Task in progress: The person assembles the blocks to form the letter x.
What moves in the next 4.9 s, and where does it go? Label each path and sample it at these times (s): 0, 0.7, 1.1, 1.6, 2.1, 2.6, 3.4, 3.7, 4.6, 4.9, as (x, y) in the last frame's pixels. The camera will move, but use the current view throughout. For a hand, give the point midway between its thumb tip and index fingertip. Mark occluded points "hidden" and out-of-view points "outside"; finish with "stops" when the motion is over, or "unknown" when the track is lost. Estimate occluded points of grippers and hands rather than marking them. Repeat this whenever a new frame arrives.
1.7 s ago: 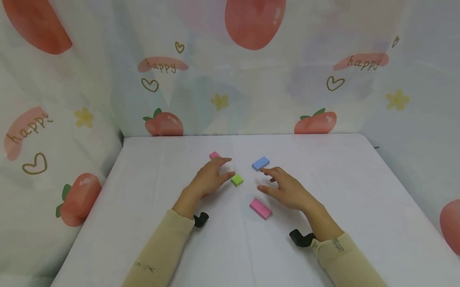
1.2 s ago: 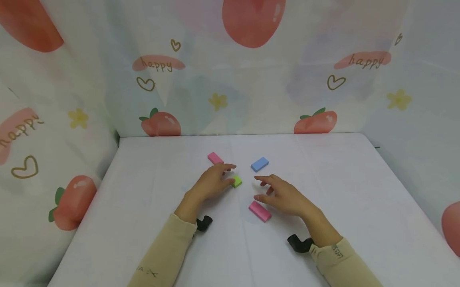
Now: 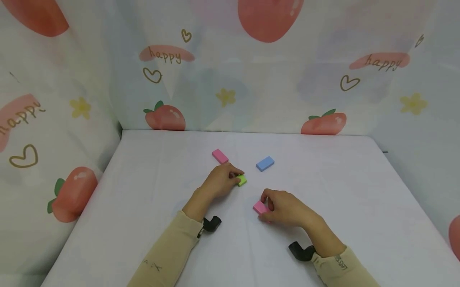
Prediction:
pink rectangular block: (262, 209) (262, 207) (261, 205) (259, 203) (257, 198) (254, 195) (251, 192) (250, 191) stops
right hand: (269, 210) (268, 208) (268, 206) (266, 203) (263, 199) (262, 197) (258, 192) (258, 192) (255, 188) (255, 188)

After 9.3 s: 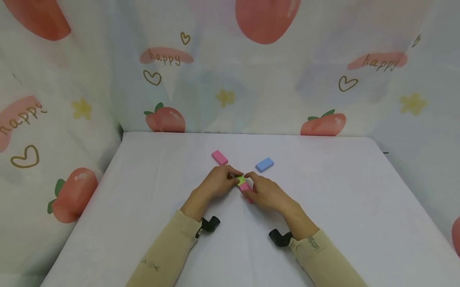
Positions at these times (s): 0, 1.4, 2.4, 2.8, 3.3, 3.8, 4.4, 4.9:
left hand: (249, 177) (250, 179) (236, 181) (228, 183) (221, 188) stops

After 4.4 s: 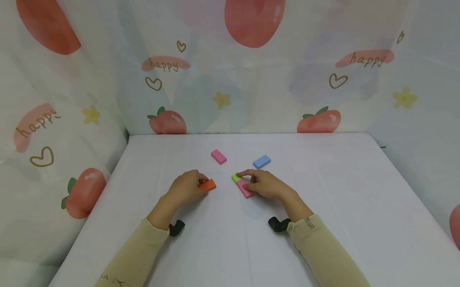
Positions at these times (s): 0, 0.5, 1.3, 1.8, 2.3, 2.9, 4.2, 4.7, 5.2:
orange rectangular block: (207, 186) (208, 186) (215, 186) (221, 184) (224, 183) stops
left hand: (216, 186) (217, 187) (223, 186) (228, 185) (233, 183) (234, 183) (237, 182) (237, 181) (238, 175)

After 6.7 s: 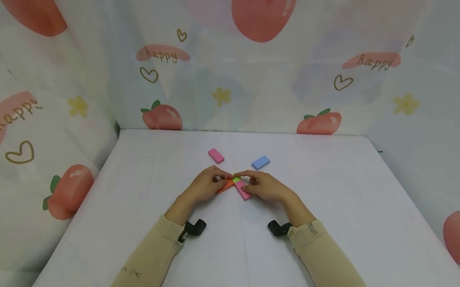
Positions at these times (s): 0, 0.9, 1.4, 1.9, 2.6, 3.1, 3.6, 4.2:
right hand: (247, 182) (247, 181) (247, 180) (248, 182) (251, 182) (253, 179) (257, 175) (264, 169)

